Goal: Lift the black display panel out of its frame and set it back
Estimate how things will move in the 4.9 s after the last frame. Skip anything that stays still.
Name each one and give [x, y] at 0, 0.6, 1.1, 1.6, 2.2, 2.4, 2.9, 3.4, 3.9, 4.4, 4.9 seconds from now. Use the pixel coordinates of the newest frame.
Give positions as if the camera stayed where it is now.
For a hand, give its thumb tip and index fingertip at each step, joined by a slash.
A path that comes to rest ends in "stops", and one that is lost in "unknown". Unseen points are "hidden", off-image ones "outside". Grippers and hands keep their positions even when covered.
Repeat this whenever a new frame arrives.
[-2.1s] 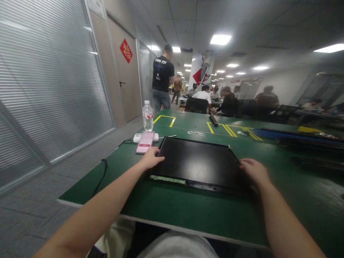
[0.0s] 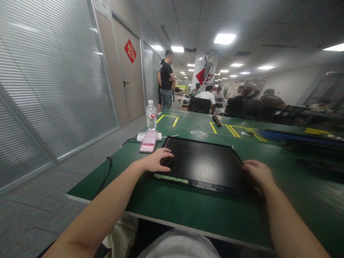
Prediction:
left hand: [169, 172]/[174, 158] [168, 175]/[177, 160] [168, 161]/[171, 156] [159, 155]/[165, 155] [158, 155]/[165, 151] [159, 154]/[165, 150] [160, 154]/[167, 146] [164, 151]/[164, 144] [167, 152]/[165, 145] stops

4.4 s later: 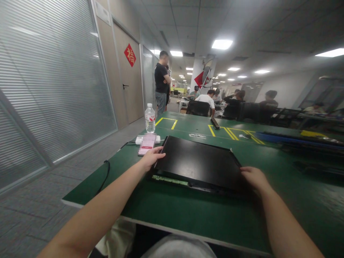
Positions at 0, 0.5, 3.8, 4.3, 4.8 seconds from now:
black display panel: [200, 162] [200, 161] [219, 153] [238, 157] [260, 162]
left hand: [167, 155]/[166, 147] [167, 154]/[166, 147] [169, 153]/[168, 147] [171, 167]/[174, 159] [171, 167]/[174, 161]
right hand: [243, 174]/[239, 171] [243, 173]/[239, 170] [262, 163]/[265, 162] unknown

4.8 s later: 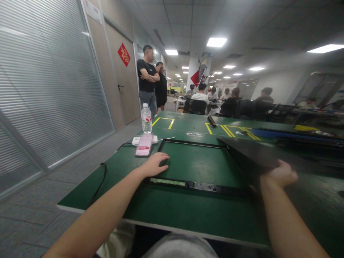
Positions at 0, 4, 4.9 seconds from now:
black display panel: [255, 158] [195, 151] [193, 154]
left hand: [168, 167]/[172, 160] [156, 146]/[159, 140] [158, 148]/[161, 140]
right hand: [276, 161]/[285, 161] [238, 162]/[237, 158] [239, 161]/[237, 158]

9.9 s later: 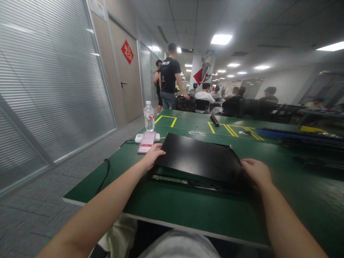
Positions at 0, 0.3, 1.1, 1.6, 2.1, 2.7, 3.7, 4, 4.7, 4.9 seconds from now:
left hand: [166, 153]/[164, 146] [166, 154]/[164, 146] [166, 154]/[164, 146] [166, 154]/[164, 146] [166, 154]/[164, 146] [167, 150]/[164, 144] [166, 158]/[163, 156] [164, 158]/[163, 157] [157, 157]/[164, 156] [158, 157]/[165, 155]

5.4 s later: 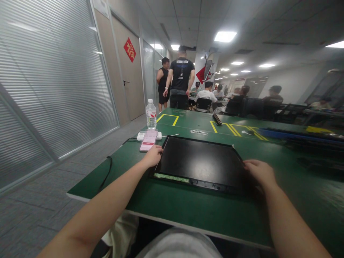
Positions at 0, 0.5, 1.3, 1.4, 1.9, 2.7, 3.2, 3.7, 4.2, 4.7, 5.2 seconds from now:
left hand: [160, 155]/[166, 154] [160, 156]/[167, 155] [158, 155]/[166, 154] [158, 154]/[166, 153] [158, 154]/[165, 153] [169, 168]/[174, 157] [165, 174]/[176, 158] [166, 173]/[177, 160] [168, 169]/[174, 158] [162, 156]/[169, 153] [160, 155]/[169, 155]
right hand: [247, 165]/[244, 164] [247, 165]/[243, 164] [247, 165]/[243, 164] [247, 165]/[243, 164] [247, 165]/[243, 164] [243, 163]/[238, 160] [238, 166]/[232, 164] [238, 166]/[233, 164] [239, 164]/[235, 163] [238, 166]/[233, 164] [240, 164]/[235, 162]

